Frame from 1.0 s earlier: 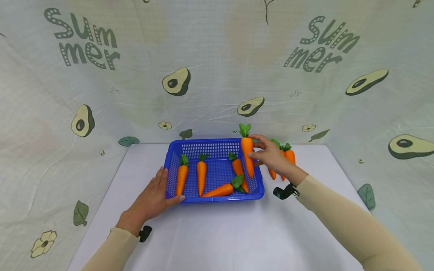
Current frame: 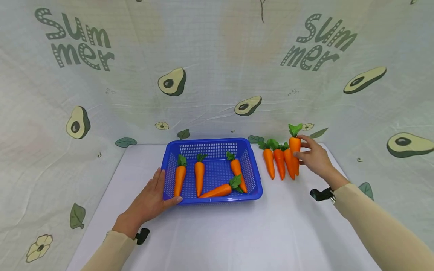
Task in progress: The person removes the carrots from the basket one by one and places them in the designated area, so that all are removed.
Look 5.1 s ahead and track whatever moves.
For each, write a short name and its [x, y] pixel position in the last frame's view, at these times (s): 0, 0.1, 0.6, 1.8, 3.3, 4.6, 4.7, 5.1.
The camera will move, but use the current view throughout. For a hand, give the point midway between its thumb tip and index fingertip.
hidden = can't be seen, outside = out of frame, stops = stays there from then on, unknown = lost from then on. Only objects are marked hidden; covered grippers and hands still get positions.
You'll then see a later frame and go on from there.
orange toy carrot: [295, 151] [298, 152] [303, 155] [300, 162] [300, 162] stops
right hand: [299, 144] [303, 145] [309, 149] [305, 157] [307, 160] [268, 140] [257, 139] [220, 149]

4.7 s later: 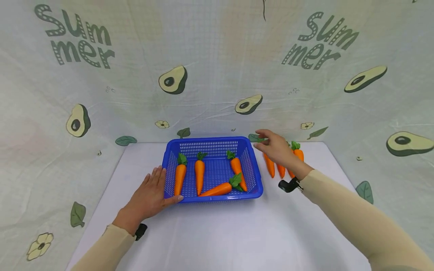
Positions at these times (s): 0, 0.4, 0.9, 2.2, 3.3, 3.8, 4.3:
orange toy carrot: [199, 173] [199, 173] [199, 173] [197, 174] [197, 162] [213, 152] [234, 152]
right hand: [258, 138] [221, 147] [204, 158] [196, 169] [196, 156] [212, 146] [235, 145]

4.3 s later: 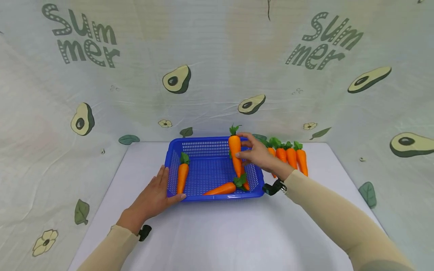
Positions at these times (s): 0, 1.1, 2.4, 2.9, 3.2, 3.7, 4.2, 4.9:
orange toy carrot: [236, 151] [283, 189] [283, 190] [283, 190] [284, 190] [281, 185] stops
right hand: [238, 144] [283, 183] [282, 187] [284, 187] [285, 187] [288, 171] [241, 147] [193, 162]

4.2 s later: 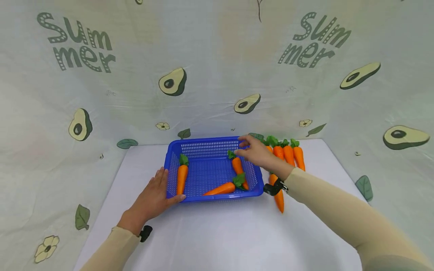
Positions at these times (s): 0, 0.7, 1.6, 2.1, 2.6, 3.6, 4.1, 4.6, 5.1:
orange toy carrot: [182, 176] [182, 176] [179, 177] [177, 176] [182, 170] [226, 150] [251, 147] [279, 155] [294, 175]
right hand: [238, 146] [191, 163] [182, 174] [175, 172] [180, 164] [227, 141] [255, 138] [282, 146] [295, 165]

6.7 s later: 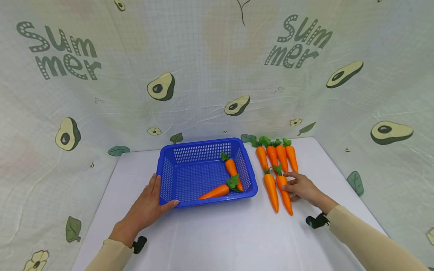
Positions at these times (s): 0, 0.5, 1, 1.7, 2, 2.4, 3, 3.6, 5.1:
orange toy carrot: [284, 191] [284, 191] [285, 190] [285, 191] [285, 191] [283, 190] [276, 197] stops
right hand: [286, 184] [287, 184] [287, 183] [290, 181] [290, 183] [288, 182] [269, 150] [212, 169] [211, 186]

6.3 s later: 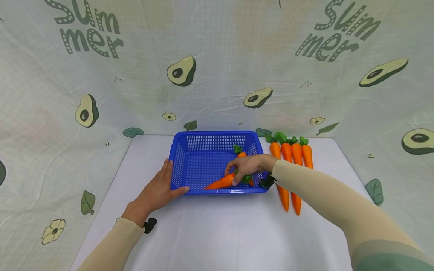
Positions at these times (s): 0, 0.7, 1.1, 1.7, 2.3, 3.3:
orange toy carrot: [226, 181] [227, 161] [235, 149] [243, 148] [253, 146] [260, 150]
right hand: [230, 183] [234, 160] [246, 151] [253, 149] [260, 148] [267, 143]

